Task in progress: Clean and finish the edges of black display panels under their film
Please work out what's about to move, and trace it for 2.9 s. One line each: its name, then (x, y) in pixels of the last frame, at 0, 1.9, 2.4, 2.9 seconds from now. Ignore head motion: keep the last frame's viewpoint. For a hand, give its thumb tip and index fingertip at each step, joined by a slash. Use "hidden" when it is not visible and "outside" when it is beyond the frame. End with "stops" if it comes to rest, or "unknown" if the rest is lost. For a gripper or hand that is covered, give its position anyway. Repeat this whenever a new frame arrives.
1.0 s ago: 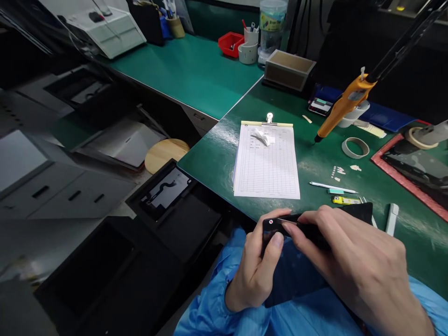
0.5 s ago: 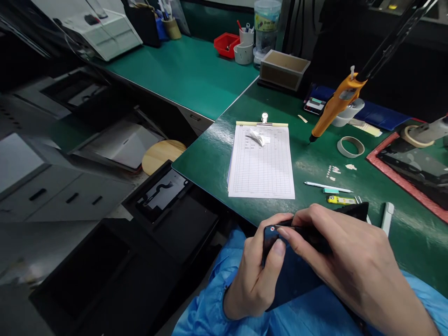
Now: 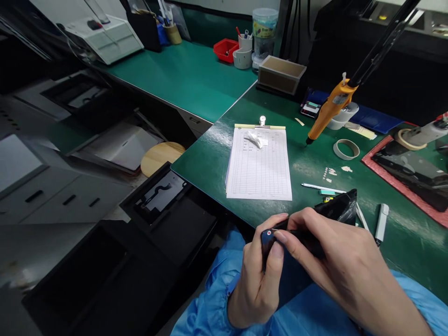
black display panel: (309, 233) (306, 217) (295, 213) (282, 214)
black tweezers: (305, 236) (313, 257) (309, 253) (331, 235)
left hand: (273, 242)/(284, 215) (280, 252)/(282, 218) (269, 245)/(269, 215) (253, 222)/(251, 207)
right hand: (282, 233)/(287, 240) (292, 242)/(305, 272) (286, 241)/(303, 269) (301, 229)/(318, 246)

